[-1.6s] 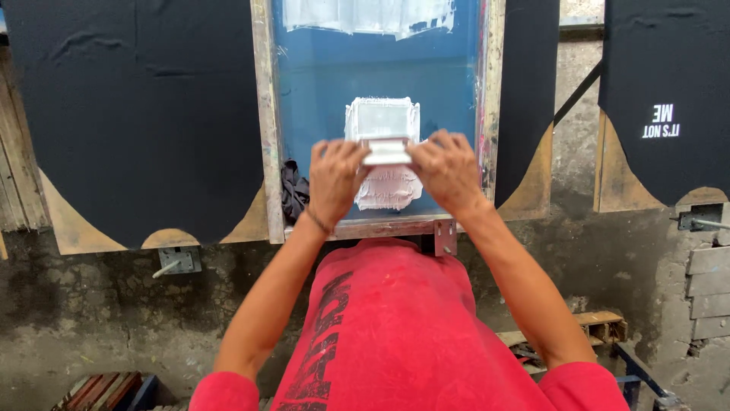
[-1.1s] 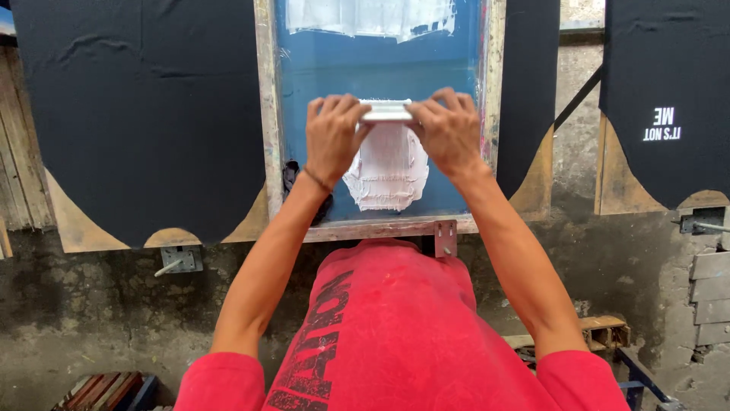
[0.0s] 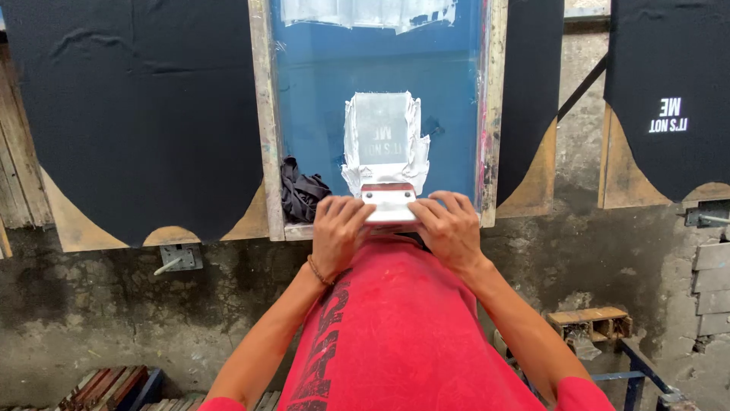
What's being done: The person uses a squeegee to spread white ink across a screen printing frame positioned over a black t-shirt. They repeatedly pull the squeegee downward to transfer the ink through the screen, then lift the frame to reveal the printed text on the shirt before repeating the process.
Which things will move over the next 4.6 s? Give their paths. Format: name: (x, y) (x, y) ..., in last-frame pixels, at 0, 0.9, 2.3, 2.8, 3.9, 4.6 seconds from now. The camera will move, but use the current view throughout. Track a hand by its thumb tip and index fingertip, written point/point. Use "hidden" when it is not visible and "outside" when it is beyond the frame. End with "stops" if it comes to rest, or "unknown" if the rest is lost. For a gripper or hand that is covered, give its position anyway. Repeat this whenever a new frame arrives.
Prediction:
white squeegee with red blade: (389, 205) (388, 216) (370, 217) stops
wooden screen printing frame with blue mesh: (378, 107) (378, 104) (361, 102) (360, 98) (356, 98) (357, 103)
left hand: (377, 223)/(374, 207) (284, 161)/(261, 140) (262, 161)/(242, 137) (261, 159)/(240, 136) (259, 162)/(243, 139) (263, 164)/(244, 142)
right hand: (412, 216)/(412, 208) (473, 168)/(498, 140) (462, 169)/(483, 137) (464, 166)/(485, 134) (466, 166)/(485, 134) (471, 168)/(489, 135)

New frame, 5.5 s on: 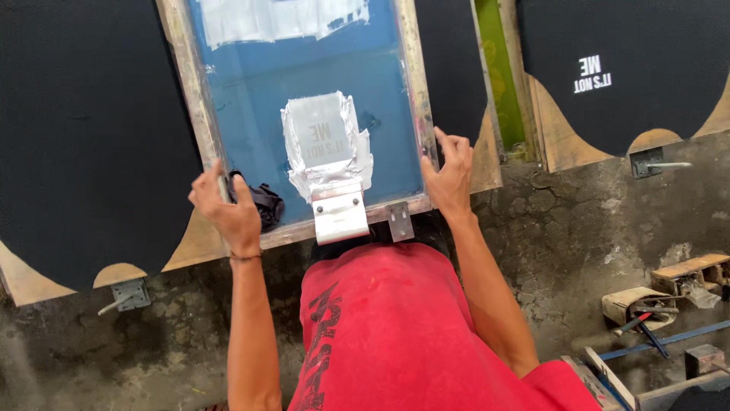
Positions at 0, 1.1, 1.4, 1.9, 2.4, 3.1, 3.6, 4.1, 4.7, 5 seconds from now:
left hand: (234, 175)/(219, 158) (357, 170)/(357, 153) (457, 143)/(458, 124) (551, 108)/(539, 98) (523, 69)/(521, 56) (511, 64)/(502, 55) (511, 62)/(496, 53) (505, 62)/(491, 55) stops
right hand: (425, 161)/(435, 129) (445, 167)/(442, 146) (508, 150)/(505, 155) (636, 102)/(629, 107) (681, 68)/(672, 70) (685, 53)/(674, 59) (680, 78)/(678, 92) outside/(718, 96) (728, 76)/(714, 108) outside/(715, 111)

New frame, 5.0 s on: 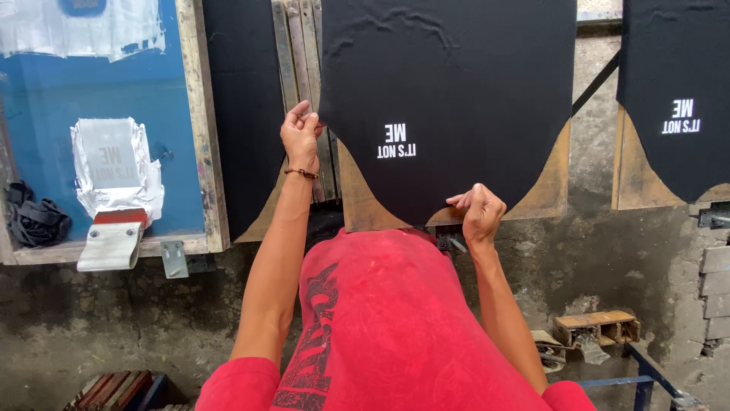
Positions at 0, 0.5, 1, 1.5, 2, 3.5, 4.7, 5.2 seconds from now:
white squeegee with red blade: (112, 242) (112, 242) (112, 242) (112, 242) (112, 242) (80, 246) (75, 186) (55, 153)
wooden screen printing frame with blue mesh: (99, 121) (99, 121) (99, 121) (99, 121) (97, 135) (59, 142) stops
left hand: (315, 114)/(306, 102) (314, 116)/(306, 104) (282, 149)/(281, 136) (115, 186)/(113, 172) outside (37, 266)/(32, 256) (37, 197)/(30, 187) (31, 165)/(15, 152)
right hand: (478, 183)/(465, 212) (470, 187)/(462, 215) (387, 190)/(390, 209) (232, 206)/(229, 204) (173, 211)/(178, 181) (67, 265)/(61, 256) (72, 200)/(64, 187) (43, 162)/(38, 155)

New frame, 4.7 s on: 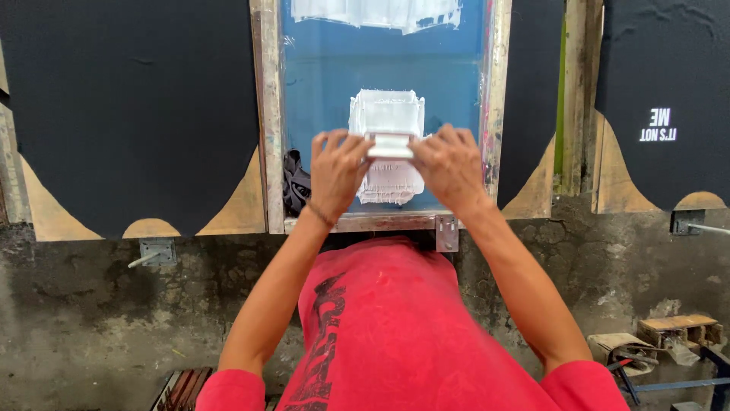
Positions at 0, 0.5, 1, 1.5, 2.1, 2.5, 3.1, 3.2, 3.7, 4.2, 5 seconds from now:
white squeegee with red blade: (390, 147) (388, 111) (389, 155) (388, 149) (390, 106) (387, 168) (390, 207) (391, 212) stops
left hand: (376, 154)/(373, 144) (372, 122)/(371, 107) (375, 159)/(372, 150) (373, 162)/(371, 150) (373, 113)/(371, 100) (377, 179)/(372, 167) (373, 224)/(373, 210) (372, 233)/(373, 218) (290, 177)/(268, 157) (286, 165)/(266, 143) (284, 163)/(265, 140)
right hand: (412, 159)/(412, 145) (408, 117)/(413, 109) (410, 161)/(414, 153) (406, 162)/(413, 153) (410, 116)/(414, 102) (408, 180)/(409, 165) (413, 221)/(411, 209) (413, 227)/(410, 216) (454, 181)/(469, 170) (478, 176)/(500, 146) (479, 174)/(501, 144)

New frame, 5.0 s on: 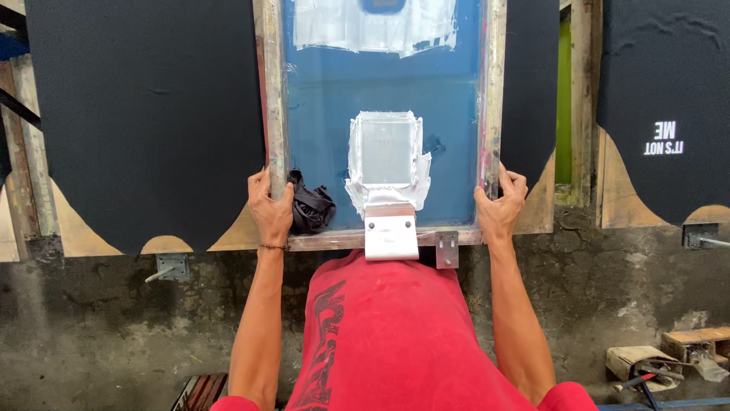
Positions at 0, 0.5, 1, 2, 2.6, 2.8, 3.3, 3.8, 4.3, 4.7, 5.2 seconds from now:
wooden screen printing frame with blue mesh: (384, 119) (387, 116) (384, 118) (380, 119) (375, 132) (373, 130) (367, 124) stops
left hand: (288, 183)/(270, 162) (287, 183)/(269, 163) (289, 182)/(271, 161) (288, 186)/(271, 166) (286, 194)/(268, 175) (286, 193)/(268, 174) (318, 195)/(307, 177) (481, 204)/(483, 186) (619, 196)/(622, 179) (612, 155)/(596, 146) (598, 131)/(589, 118)
right hand: (478, 190)/(498, 161) (486, 188)/(508, 157) (481, 188)/(502, 159) (483, 192)/(503, 160) (476, 201)/(495, 169) (475, 199)/(494, 171) (496, 209)/(511, 184) (567, 215)/(562, 204) (687, 206)/(683, 204) outside outside

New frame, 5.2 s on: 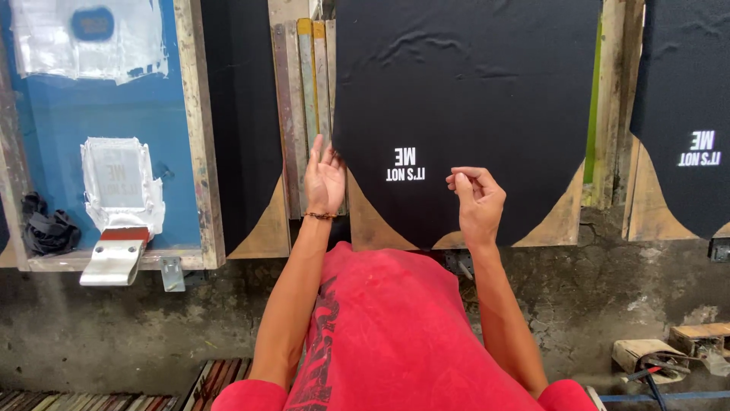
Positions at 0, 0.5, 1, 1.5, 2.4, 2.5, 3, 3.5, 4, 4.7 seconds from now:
white squeegee with red blade: (115, 258) (115, 258) (115, 258) (115, 258) (115, 258) (115, 258) (115, 258) (115, 258) (110, 260) (96, 235)
left hand: (314, 151)/(320, 136) (329, 140)/(317, 126) (327, 139)/(311, 122) (325, 138)/(311, 122) (325, 139)/(312, 121) (325, 138)/(312, 121) (299, 159)/(293, 139) (140, 212)/(138, 191) (37, 268)/(29, 260) (43, 258)/(29, 245)
right hand: (458, 173)/(451, 170) (474, 175)/(464, 169) (480, 182)/(470, 182) (473, 199)/(465, 202) (468, 204)/(459, 207) (461, 208)/(452, 209) (375, 227)/(369, 229) (226, 250)/(223, 242) (78, 303)/(74, 279) (28, 264)/(41, 250)

